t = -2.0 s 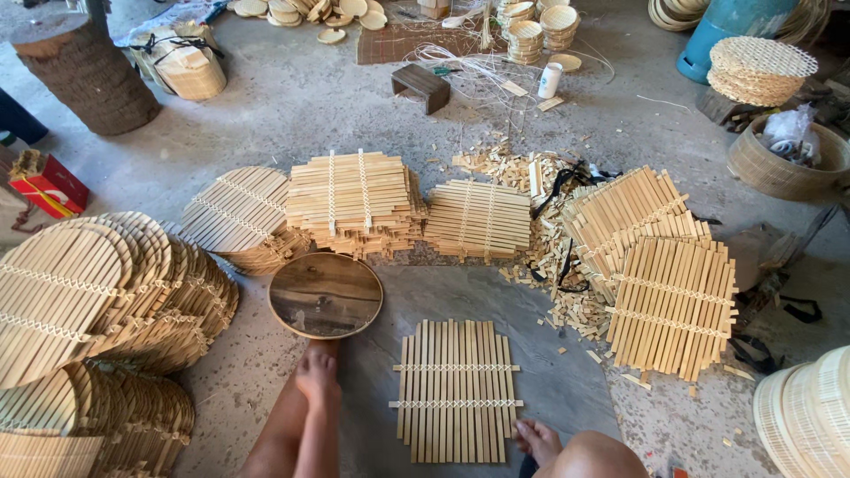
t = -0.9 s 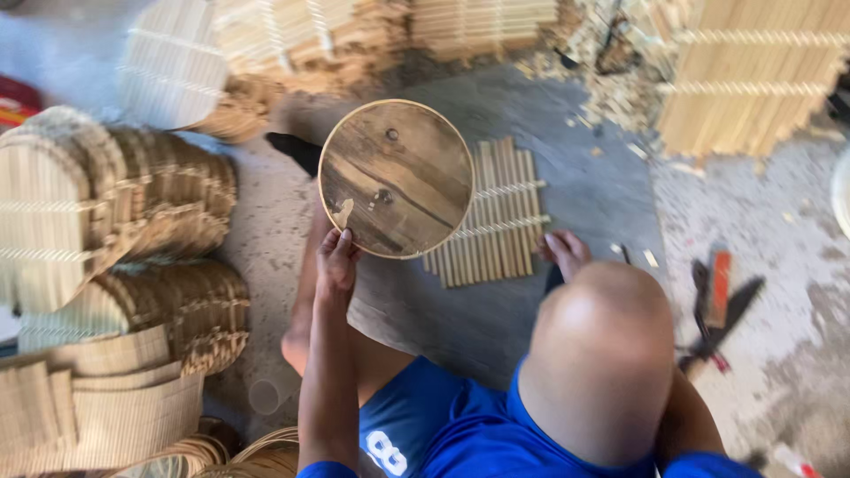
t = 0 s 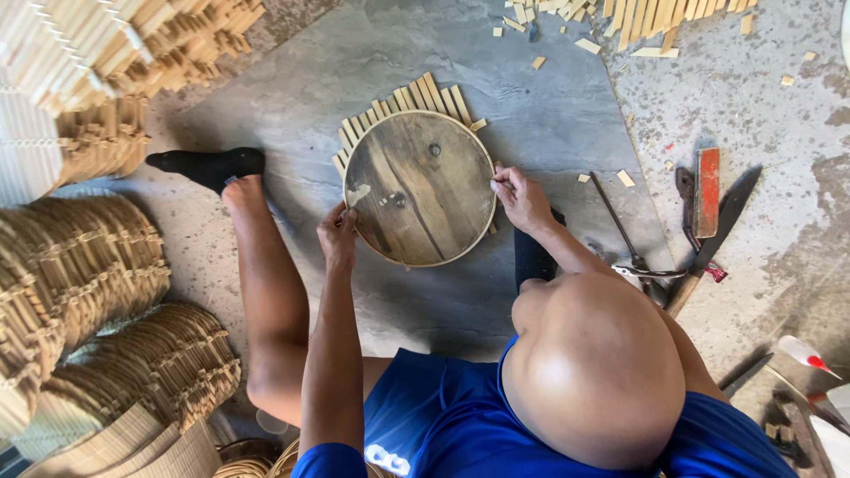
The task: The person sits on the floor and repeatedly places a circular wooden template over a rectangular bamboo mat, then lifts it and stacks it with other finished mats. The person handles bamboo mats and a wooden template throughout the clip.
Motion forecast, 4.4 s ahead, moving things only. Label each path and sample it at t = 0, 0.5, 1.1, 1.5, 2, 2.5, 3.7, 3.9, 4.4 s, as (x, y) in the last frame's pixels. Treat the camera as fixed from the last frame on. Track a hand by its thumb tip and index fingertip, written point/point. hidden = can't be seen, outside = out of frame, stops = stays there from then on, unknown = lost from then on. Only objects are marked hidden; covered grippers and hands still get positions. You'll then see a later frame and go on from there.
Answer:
round wooden template: (420, 189) (422, 178) (418, 166) stops
small marking pencil stub: (497, 181) (498, 176) (505, 164) (503, 167) (500, 162) hidden (517, 147) (514, 146) (511, 150)
right hand: (494, 183)/(498, 177) (494, 179)/(501, 173) (509, 156)/(509, 158) (509, 160)/(508, 162) (507, 153)/(507, 154) (509, 152)/(510, 152) (513, 145)/(515, 145) (514, 148)/(515, 148) (516, 153)/(516, 152)

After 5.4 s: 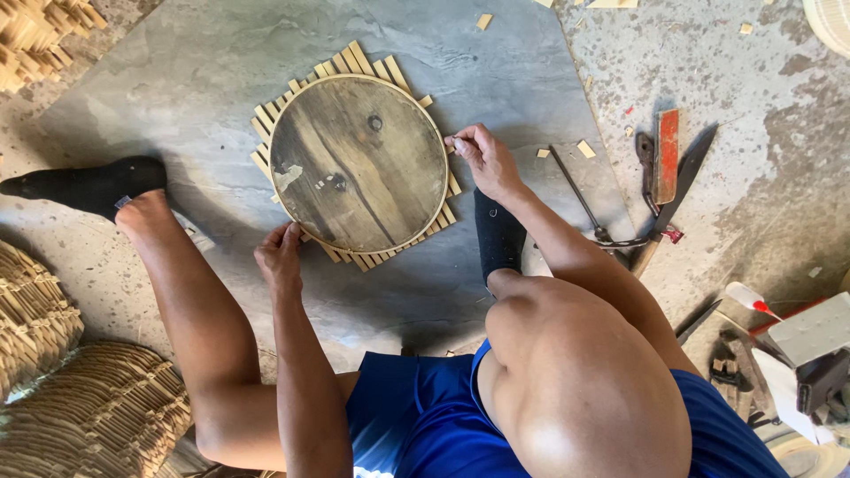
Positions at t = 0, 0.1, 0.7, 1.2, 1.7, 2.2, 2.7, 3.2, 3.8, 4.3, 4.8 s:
round wooden template: (359, 163) (359, 163) (359, 163) (347, 166) (346, 155) (371, 159) (371, 152) (374, 184) (361, 180) (353, 166) (357, 166)
bamboo slat mat: (356, 157) (356, 156) (354, 156) (340, 177) stops
small marking pencil stub: (452, 147) (452, 147) (450, 147) (442, 132) (446, 117) (247, 182) hidden hidden hidden hidden (432, 126)
left hand: (294, 225)/(294, 222) (295, 225)/(295, 222) (292, 228)/(290, 224) (352, 196)/(294, 163) (385, 192)/(305, 142) (361, 182)/(333, 146) (365, 179)/(341, 143) (390, 208)/(328, 160) (390, 211)/(318, 155) (381, 186)/(312, 139) (395, 206)/(327, 148)
right hand: (456, 140)/(456, 141) (457, 138)/(456, 140) (455, 141)/(455, 141) (445, 133)/(445, 132) (444, 113)/(442, 110) (251, 181)/(245, 168) (269, 175)/(270, 176) (285, 141)/(285, 141) (297, 91)/(297, 81) (383, 65)/(390, 66) (431, 128)/(436, 125)

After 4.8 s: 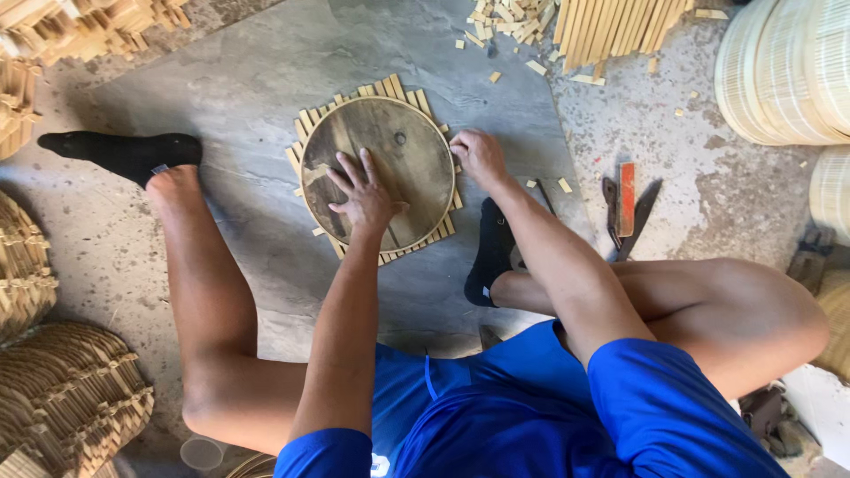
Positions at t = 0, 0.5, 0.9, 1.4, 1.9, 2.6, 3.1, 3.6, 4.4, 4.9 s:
round wooden template: (377, 174) (362, 172) (362, 168) (348, 154) (354, 158) (355, 159) (376, 181) (372, 188) (366, 178) (381, 180)
small marking pencil stub: (452, 145) hidden hidden hidden hidden hidden hidden hidden (489, 91) (469, 160)
left hand: (409, 209)/(361, 149) (395, 195)/(343, 143) (362, 184)/(332, 143) (357, 174)/(331, 143) (360, 168)/(328, 137) (351, 178)/(326, 140) (391, 197)/(357, 172) (389, 198)/(358, 173) (399, 212)/(348, 154) (316, 216)/(299, 215)
right hand: (451, 147)/(455, 145) (452, 172)/(454, 169) (415, 159)/(417, 158) (297, 257)/(301, 256) (274, 213)/(279, 212) (409, 220)/(409, 215) (362, 255)/(362, 246) (423, 227)/(427, 221) (505, 95)/(507, 90) (476, 161)/(472, 160)

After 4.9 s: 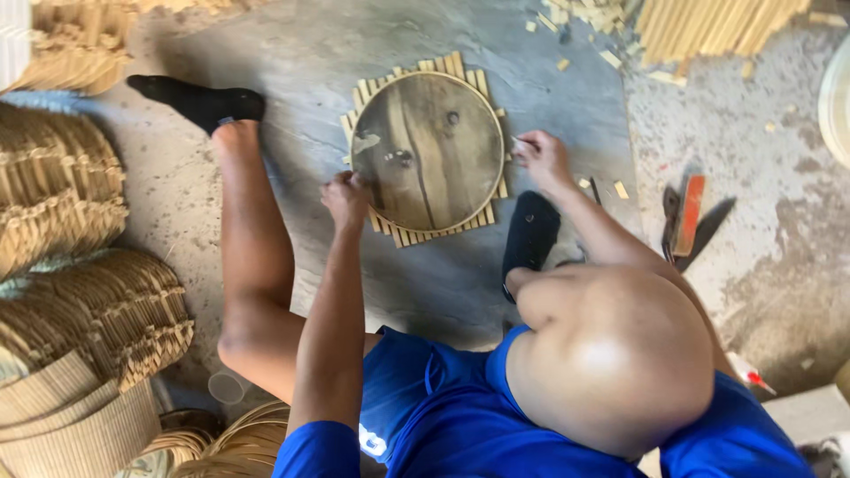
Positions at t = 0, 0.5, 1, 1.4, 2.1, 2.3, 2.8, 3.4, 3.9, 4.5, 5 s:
round wooden template: (428, 151) (420, 142) (301, 117) (216, 78) stops
bamboo slat mat: (425, 149) (425, 149) (424, 147) (419, 146) (438, 138) outside outside outside stops
bamboo slat mat: (711, 24) (711, 24) (711, 24) (711, 24) (711, 24) (711, 24) (711, 24) outside outside (425, 138) (422, 126)
small marking pencil stub: (515, 141) (493, 135) (502, 126) (502, 134) (523, 126) (593, 106) (582, 123) (564, 132) (578, 129) (555, 105) (500, 107)
left hand: (362, 176)/(348, 174) (348, 161)/(333, 153) (248, 170)/(252, 166) (316, 168)/(313, 165) (354, 140)/(358, 139) (367, 53)/(367, 47) outside outside outside (354, 178)/(349, 172) (355, 167)/(353, 157)
right hand: (522, 143)/(518, 142) (498, 137)/(497, 133) (505, 131)/(502, 128) (505, 133)/(502, 132) (542, 114)/(534, 112) (593, 110)/(588, 106) (584, 129)/(579, 126) (574, 127)/(569, 124) (586, 111)/(580, 109) (560, 107)/(556, 105) (503, 105)/(498, 105)

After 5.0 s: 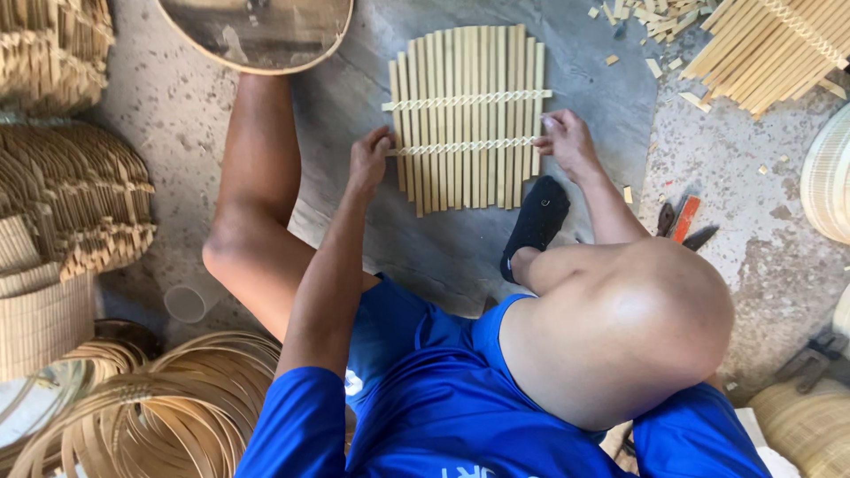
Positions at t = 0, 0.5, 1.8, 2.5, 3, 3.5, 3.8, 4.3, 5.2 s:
round wooden template: (256, 20) (256, 20) (483, 134) (488, 125) stops
bamboo slat mat: (467, 119) (495, 133) (495, 133) (493, 132) (479, 130) (485, 127) (494, 127) (493, 116) (483, 115)
small marking pencil stub: (546, 122) (585, 176) (569, 158) (572, 158) (592, 153) (582, 142) (587, 144) (585, 136) (578, 141)
left hand: (388, 141)/(389, 131) (328, 83)/(333, 85) (406, 160)/(404, 156) (416, 157)/(411, 152) (399, 151)/(400, 153) (403, 142)/(403, 142) stops
right hand: (550, 120)/(544, 119) (584, 168)/(578, 169) (578, 153)/(570, 156) (580, 155)/(574, 157) (597, 154)/(589, 156) (587, 142)/(580, 144) (587, 140)/(582, 140) (588, 136)/(585, 136) (581, 139)/(578, 140)

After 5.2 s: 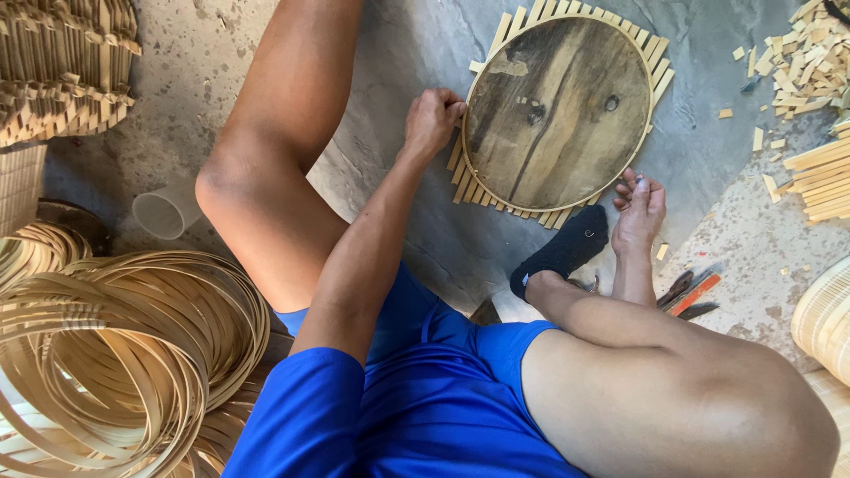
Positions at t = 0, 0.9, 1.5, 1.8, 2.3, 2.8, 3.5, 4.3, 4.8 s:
bamboo slat mat: (559, 112) (568, 124) (571, 128) (577, 131) (577, 131) (577, 133) (581, 133) (559, 122) (554, 120)
small marking pencil stub: (640, 181) (635, 191) (631, 198) (635, 199) (634, 199) (635, 201) (638, 203) (633, 187) (631, 181)
left hand: (464, 104)/(462, 106) (466, 111)/(464, 110) (462, 119)/(456, 119) (459, 117)/(453, 118) (460, 119)/(452, 119) (459, 120)/(451, 121) (462, 119)/(456, 120) (444, 95)/(444, 103) (452, 104)/(448, 104)
right hand: (644, 180)/(640, 178) (641, 189)/(637, 188) (643, 194)/(633, 193) (645, 196)/(635, 195) (645, 196)/(635, 195) (646, 198)/(634, 198) (650, 199)/(638, 198) (638, 191)/(631, 188) (638, 182)/(630, 180)

